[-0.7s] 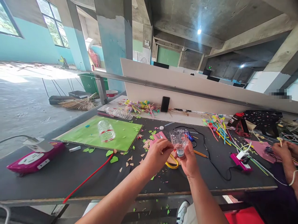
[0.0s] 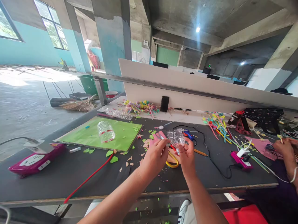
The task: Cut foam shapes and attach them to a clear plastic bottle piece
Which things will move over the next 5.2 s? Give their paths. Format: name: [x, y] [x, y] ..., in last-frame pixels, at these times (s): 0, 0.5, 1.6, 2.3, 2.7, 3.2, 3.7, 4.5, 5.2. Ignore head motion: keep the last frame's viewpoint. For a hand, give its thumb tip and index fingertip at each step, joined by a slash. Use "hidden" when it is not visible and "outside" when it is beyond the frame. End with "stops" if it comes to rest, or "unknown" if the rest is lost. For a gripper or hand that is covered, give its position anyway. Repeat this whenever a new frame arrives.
cut clear plastic bottle top: [176, 139] [174, 141] [173, 140] [171, 140] [172, 140] [172, 140] [169, 142] [174, 147] [173, 160]
left hand: [166, 147]/[171, 143] [166, 154]/[175, 150] [169, 151]/[171, 152] [168, 150]/[166, 151] [165, 147]/[164, 149] [165, 149]/[166, 150] [159, 144]/[158, 146] [159, 147]/[161, 154] [156, 170]/[155, 173]
right hand: [180, 145]/[184, 139] [179, 146]/[181, 140] [176, 146]/[180, 140] [173, 147]/[178, 141] [173, 147]/[178, 141] [176, 146]/[178, 142] [173, 149]/[176, 144] [176, 152]/[180, 142] [180, 159]/[177, 152]

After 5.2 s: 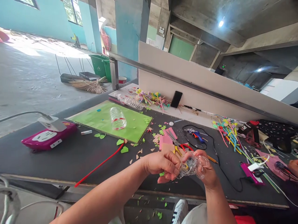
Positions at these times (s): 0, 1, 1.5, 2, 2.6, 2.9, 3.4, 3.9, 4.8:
cut clear plastic bottle top: [193, 166] [188, 154] [187, 145] [181, 144] [185, 156] [187, 161] [184, 153] [184, 137] [189, 142]
left hand: [177, 175]/[175, 178] [180, 154]/[176, 159] [177, 142]/[175, 131] [185, 155]/[182, 143] [178, 157]/[183, 146] [181, 160]/[186, 151] [181, 159]/[181, 149] [188, 148]/[183, 138] [190, 154]/[191, 147]
right hand: [200, 166]/[194, 156] [197, 159]/[192, 146] [194, 150]/[186, 145] [192, 148]/[191, 138] [190, 155]/[193, 145] [189, 156]/[189, 148] [187, 154]/[188, 146] [201, 146]/[201, 136] [198, 146]/[197, 146]

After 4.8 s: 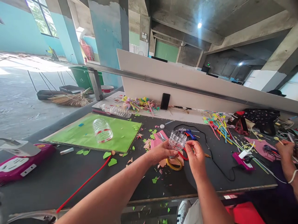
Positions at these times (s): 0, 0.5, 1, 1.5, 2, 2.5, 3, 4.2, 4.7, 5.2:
cut clear plastic bottle top: [177, 142] [174, 138] [175, 139] [175, 139] [175, 139] [174, 139] [179, 145] [175, 135] [177, 138] [174, 135]
left hand: [178, 154]/[180, 146] [175, 146]/[177, 145] [177, 148]/[176, 144] [176, 149]/[177, 144] [176, 149]/[177, 144] [173, 146]/[177, 145] [174, 151]/[178, 156] [175, 147]/[174, 136] [174, 149]/[175, 140] [172, 146]/[173, 136]
right hand: [186, 145]/[186, 144] [185, 146]/[184, 148] [189, 145]/[189, 142] [185, 147]/[184, 141] [184, 148]/[183, 145] [189, 146]/[190, 142] [191, 148]/[189, 141] [191, 146]/[191, 146] [195, 145]/[195, 145] [191, 147]/[191, 148]

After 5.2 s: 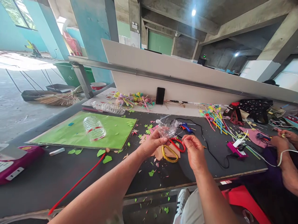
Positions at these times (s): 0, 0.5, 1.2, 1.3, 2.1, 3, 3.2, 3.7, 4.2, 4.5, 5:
cut clear plastic bottle top: [168, 129] [172, 132] [175, 137] [175, 138] [175, 148] [178, 144] [173, 136] [175, 137] [174, 135] [175, 136] [174, 134]
left hand: [166, 139]/[168, 130] [170, 143]/[170, 133] [171, 148]/[171, 137] [172, 149]/[171, 137] [171, 156]/[176, 141] [172, 158]/[178, 148] [169, 150]/[176, 140] [173, 150]/[177, 135] [173, 149]/[177, 138] [174, 150]/[177, 139] [173, 147]/[175, 137]
right hand: [185, 140]/[185, 140] [189, 139]/[189, 140] [185, 140]/[184, 141] [184, 140]/[184, 141] [180, 148]/[179, 148] [195, 141]/[188, 133] [192, 141]/[190, 125] [170, 147]/[175, 130] [183, 140]/[184, 129] [182, 141]/[180, 134] [178, 141]/[177, 139]

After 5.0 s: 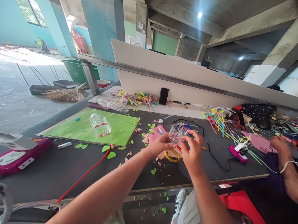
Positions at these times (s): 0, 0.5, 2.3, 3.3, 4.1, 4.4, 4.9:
cut clear plastic bottle top: [178, 134] [177, 132] [176, 132] [177, 134] [174, 131] [177, 133] [173, 138]
left hand: [177, 147]/[179, 137] [176, 145]/[178, 135] [177, 144]/[176, 132] [177, 147]/[177, 133] [177, 143]/[175, 132] [179, 150]/[180, 135] [171, 136]/[173, 132]
right hand: [181, 141]/[181, 139] [182, 141]/[182, 139] [178, 141]/[181, 140] [179, 139]/[186, 128] [179, 139]/[185, 128] [173, 140]/[180, 129] [172, 143]/[177, 132]

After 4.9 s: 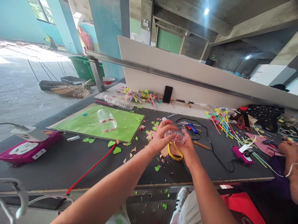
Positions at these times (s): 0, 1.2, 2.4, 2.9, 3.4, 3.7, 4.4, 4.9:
cut clear plastic bottle top: [177, 136] [176, 137] [176, 138] [182, 133] [180, 134] [178, 139] stops
left hand: [175, 134]/[177, 131] [178, 138]/[178, 134] [174, 136]/[175, 136] [172, 129]/[174, 124] [172, 129]/[176, 125] [175, 135]/[176, 135] [174, 137]/[173, 137] [174, 137]/[173, 138]
right hand: [176, 141]/[182, 130] [176, 143]/[180, 131] [173, 145]/[180, 131] [182, 140]/[182, 130] [188, 135]/[182, 130] [181, 141]/[181, 131] stops

